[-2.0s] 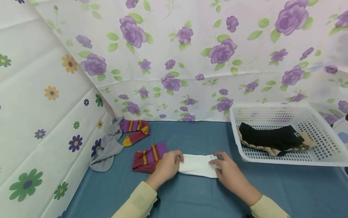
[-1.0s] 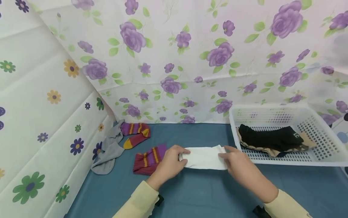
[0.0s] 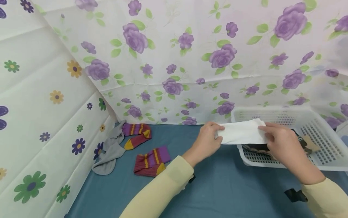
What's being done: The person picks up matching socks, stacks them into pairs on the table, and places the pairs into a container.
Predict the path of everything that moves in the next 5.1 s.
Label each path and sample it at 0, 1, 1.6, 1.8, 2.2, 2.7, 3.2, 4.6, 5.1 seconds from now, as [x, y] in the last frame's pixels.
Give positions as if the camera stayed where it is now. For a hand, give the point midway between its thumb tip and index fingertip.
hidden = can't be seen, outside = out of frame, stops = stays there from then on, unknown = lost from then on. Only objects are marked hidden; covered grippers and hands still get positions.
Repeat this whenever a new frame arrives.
pair of white socks: [241, 133] [271, 135] [269, 139] stops
maroon and purple striped sock: [148, 162] [148, 162] [148, 162] [148, 162] [148, 162] [148, 162] [148, 162] [161, 162] [185, 163]
left hand: [221, 132] [249, 139] [249, 136] [250, 138] [249, 139] [232, 129] [193, 143] [157, 158] [183, 149]
right hand: [260, 130] [282, 133] [279, 142] [279, 142] [279, 142] [264, 127] [226, 146] [208, 170] [206, 162]

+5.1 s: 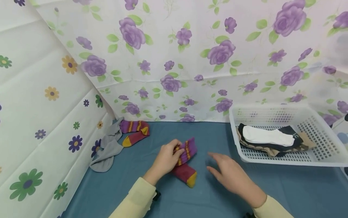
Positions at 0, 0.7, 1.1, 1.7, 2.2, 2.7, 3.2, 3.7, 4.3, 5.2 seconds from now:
maroon and purple striped sock: [183, 160] [204, 158] [205, 161] [209, 152] [199, 148] [193, 152] [190, 155] [191, 164] stops
left hand: [181, 146] [205, 149] [205, 152] [196, 159] [183, 147] [167, 152] [165, 152] [166, 162] [167, 157] [170, 163]
right hand: [204, 159] [212, 140] [206, 150] [219, 137] [221, 137] [221, 145] [216, 152] [216, 167] [211, 163] [212, 163]

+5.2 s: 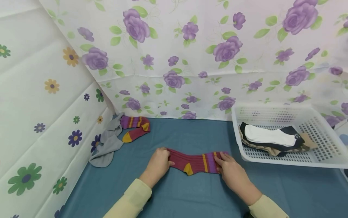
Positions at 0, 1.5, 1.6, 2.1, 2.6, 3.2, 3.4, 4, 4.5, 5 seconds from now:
maroon and purple striped sock: [139, 126] [139, 126] [138, 120] [142, 126] [162, 125] [192, 133] [201, 138] [208, 149] [203, 147] [195, 145]
left hand: [171, 161] [149, 122] [148, 123] [150, 130] [161, 126] [182, 131] [189, 135] [194, 151] [186, 149] [176, 148]
right hand: [213, 161] [208, 154] [208, 154] [206, 156] [203, 156] [210, 141] [210, 138] [211, 136] [216, 133] [220, 134]

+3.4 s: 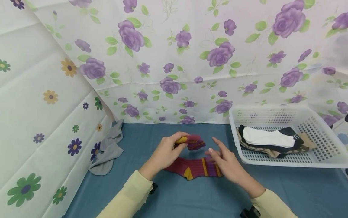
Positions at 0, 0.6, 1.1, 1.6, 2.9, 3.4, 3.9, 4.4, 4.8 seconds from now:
maroon and purple striped sock: [192, 142] [201, 153] [196, 151] [189, 149] [191, 171] [189, 160] [190, 164] stops
left hand: [186, 139] [192, 155] [185, 153] [174, 153] [162, 168] [158, 149] [158, 153] [159, 158] [156, 156]
right hand: [208, 142] [208, 139] [213, 137] [217, 137] [218, 167] [222, 156] [224, 160] [220, 163] [221, 162]

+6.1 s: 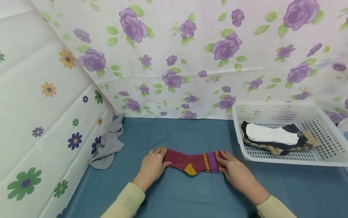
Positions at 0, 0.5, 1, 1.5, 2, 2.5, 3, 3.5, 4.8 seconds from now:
maroon and purple striped sock: [194, 166] [194, 166] [192, 166] [192, 166] [192, 166] [189, 164] [193, 157] [206, 149] [284, 134]
maroon and purple striped sock: [192, 162] [193, 163] [192, 162] [192, 162] [191, 163] [189, 160] [192, 154] [205, 146] [283, 131]
left hand: [167, 154] [158, 143] [159, 151] [160, 154] [161, 156] [159, 146] [155, 143] [167, 138] [242, 125]
right hand: [214, 161] [217, 154] [221, 157] [220, 157] [218, 157] [216, 160] [220, 151] [237, 138] [316, 119]

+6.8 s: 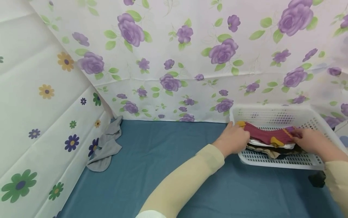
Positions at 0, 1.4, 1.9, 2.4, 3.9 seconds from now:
gray sock: [103, 155] [103, 155] [99, 157] [114, 159] [205, 161]
left hand: [242, 142] [158, 142] [122, 146] [127, 156] [197, 148]
right hand: [287, 133] [210, 155] [205, 159] [204, 162] [197, 153]

